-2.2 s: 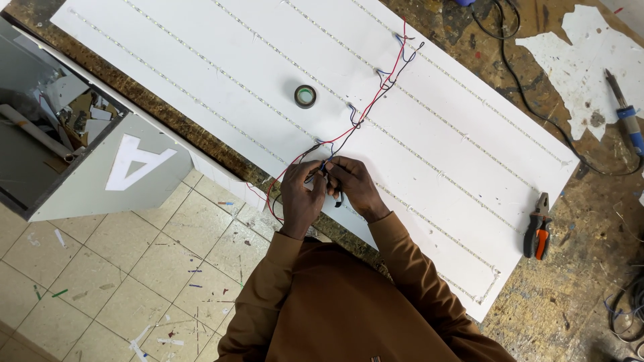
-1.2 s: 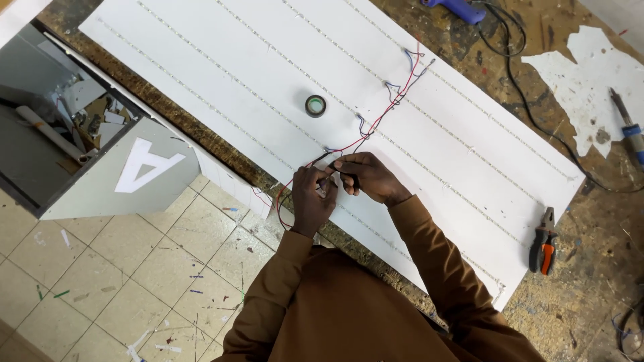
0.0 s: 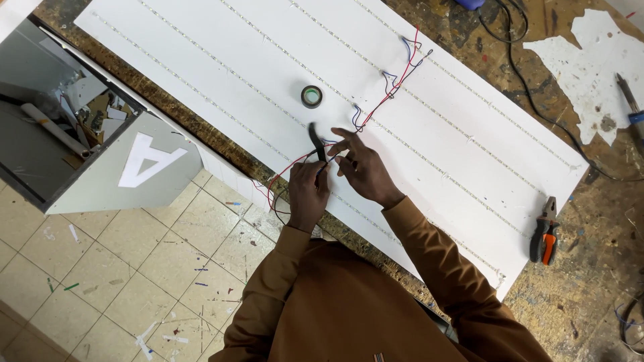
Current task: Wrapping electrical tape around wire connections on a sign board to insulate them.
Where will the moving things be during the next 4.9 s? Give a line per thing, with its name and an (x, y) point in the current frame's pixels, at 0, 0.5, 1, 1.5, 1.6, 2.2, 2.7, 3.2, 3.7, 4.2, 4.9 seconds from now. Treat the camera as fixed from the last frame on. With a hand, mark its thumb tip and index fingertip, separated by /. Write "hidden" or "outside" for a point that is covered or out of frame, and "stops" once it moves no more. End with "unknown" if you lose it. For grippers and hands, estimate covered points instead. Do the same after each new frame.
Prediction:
red and black wires: (334, 149) (342, 143) (338, 142) (345, 135) (340, 138) (344, 139) (353, 137) (345, 138) (346, 139) (348, 139) (351, 134)
strip of black tape: (317, 143) (322, 150) (317, 145) (320, 146) (324, 163) (335, 178) (347, 164) (340, 149) (338, 146) (331, 152) (330, 160)
left hand: (325, 167)/(327, 164) (328, 164)/(330, 167) (320, 160)/(328, 162) (319, 157)/(325, 163) (319, 156)/(326, 165) (321, 158)/(328, 168) (327, 161)/(331, 159) (338, 162)/(336, 157) (334, 161)/(335, 156) (334, 166)/(335, 164) (320, 157)/(327, 160)
right hand: (340, 159)/(333, 129) (335, 152)/(326, 138) (332, 174)/(329, 152) (325, 159)/(326, 143) (327, 166)/(326, 155) (337, 156)/(336, 144) (342, 149)/(339, 146) (342, 143)/(338, 142) (336, 130)/(332, 130) (356, 166)/(338, 133) (335, 161)/(327, 149)

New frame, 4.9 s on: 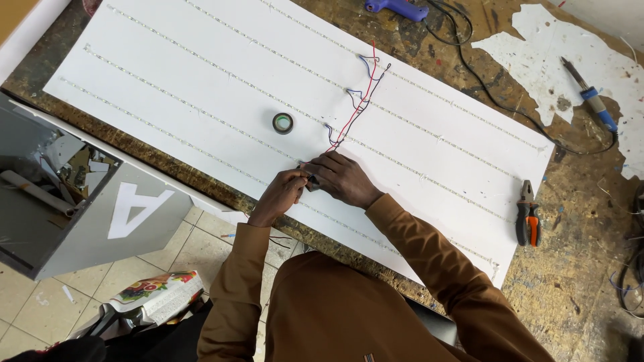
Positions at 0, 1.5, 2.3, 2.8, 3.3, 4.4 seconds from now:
strip of black tape: (311, 179) (307, 161) (317, 184) (308, 168) (305, 168) (317, 181)
right hand: (314, 180)/(305, 169) (321, 176)/(308, 154) (319, 182)/(309, 178) (313, 162)/(310, 164) (311, 168)/(308, 162) (319, 175)/(312, 174)

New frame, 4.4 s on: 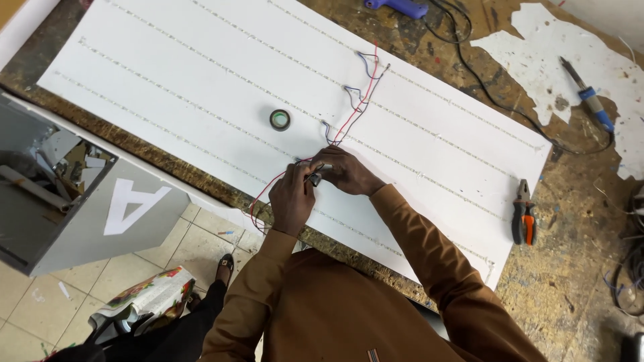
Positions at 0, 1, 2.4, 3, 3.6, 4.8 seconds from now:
strip of black tape: (314, 178) (307, 173) (316, 175) (311, 164) (300, 165) (311, 174)
left hand: (307, 178)/(308, 171) (301, 171)/(300, 162) (310, 176)/(316, 171) (303, 167)/(305, 169) (299, 180)/(285, 149) (303, 184)/(306, 182)
right hand: (315, 172)/(308, 171) (314, 177)/(309, 176) (319, 171)/(305, 153) (319, 172)/(315, 163) (314, 171)/(309, 171) (316, 170)/(310, 179)

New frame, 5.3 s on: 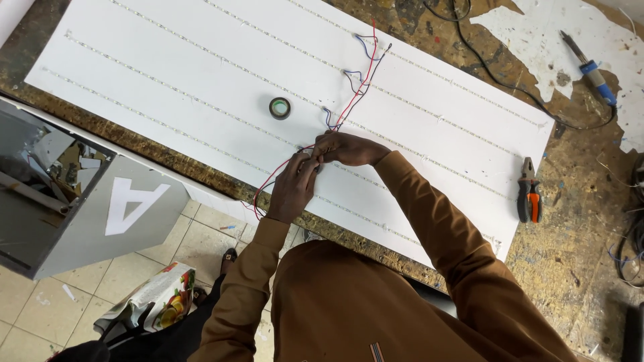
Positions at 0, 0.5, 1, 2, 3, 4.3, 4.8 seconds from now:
left hand: (315, 169)/(319, 167) (305, 155)/(307, 163) (305, 158)/(309, 160) (302, 161)/(308, 160) (309, 160)/(315, 157) (315, 162)/(313, 160) (317, 159)/(318, 156)
right hand: (318, 160)/(313, 167) (317, 162)/(312, 161) (312, 163)/(310, 161) (316, 164)/(311, 161) (311, 147)/(309, 151) (316, 156)/(314, 153) (322, 153)/(315, 144)

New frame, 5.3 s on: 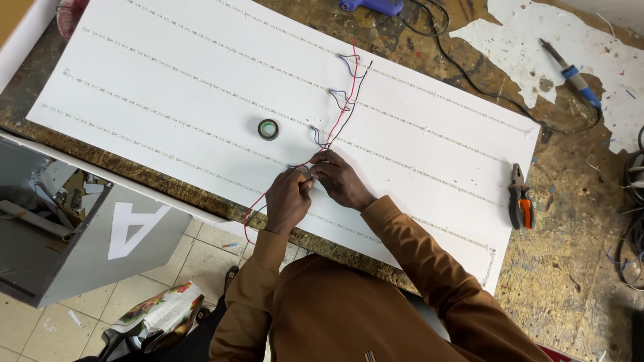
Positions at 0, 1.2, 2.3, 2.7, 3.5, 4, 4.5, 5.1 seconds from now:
black electrical tape roll: (268, 129) (309, 136) (335, 154) (337, 149) (321, 136) (335, 141) (337, 127) (246, 84)
red and black wires: (312, 161) (327, 152) stops
strip of black tape: hidden hidden hidden hidden (356, 144) (351, 148) (345, 153) (325, 186)
left hand: (309, 181)/(306, 185) (299, 135)/(303, 142) (345, 166)/(336, 157) (340, 160)/(334, 163) (325, 129)/(314, 117) (348, 137)/(342, 129) (345, 118)/(341, 126) (249, 78)/(244, 80)
right hand: (316, 175)/(310, 172) (328, 154)/(324, 149) (352, 155)/(349, 157) (346, 167)/(347, 159) (377, 148)/(375, 155) (376, 182)/(363, 163) (340, 144)/(334, 145) (315, 184)/(307, 192)

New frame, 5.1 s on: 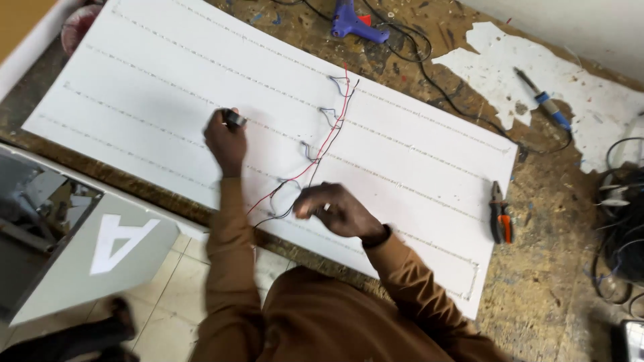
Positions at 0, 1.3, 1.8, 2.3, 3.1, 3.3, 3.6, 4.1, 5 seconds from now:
black electrical tape roll: (233, 119) (268, 159) stops
strip of black tape: (310, 208) (306, 210) (318, 198) (336, 175) (324, 156) (330, 151) (310, 163) (307, 163) (305, 163)
left hand: (236, 113)/(232, 115) (308, 201)/(309, 210) (317, 192)/(320, 198) (318, 171)/(312, 167) (303, 167)/(300, 169) (302, 171)/(301, 171) (306, 165)/(303, 166) (305, 167)/(303, 165) (300, 162)/(301, 156)
right hand: (301, 207)/(293, 215) (308, 211)/(321, 170) (321, 207)/(315, 195) (333, 178)/(329, 182) (323, 159)/(317, 163) (330, 156)/(325, 159) (312, 166)/(310, 166) (309, 166)/(306, 166) (301, 165)/(299, 163)

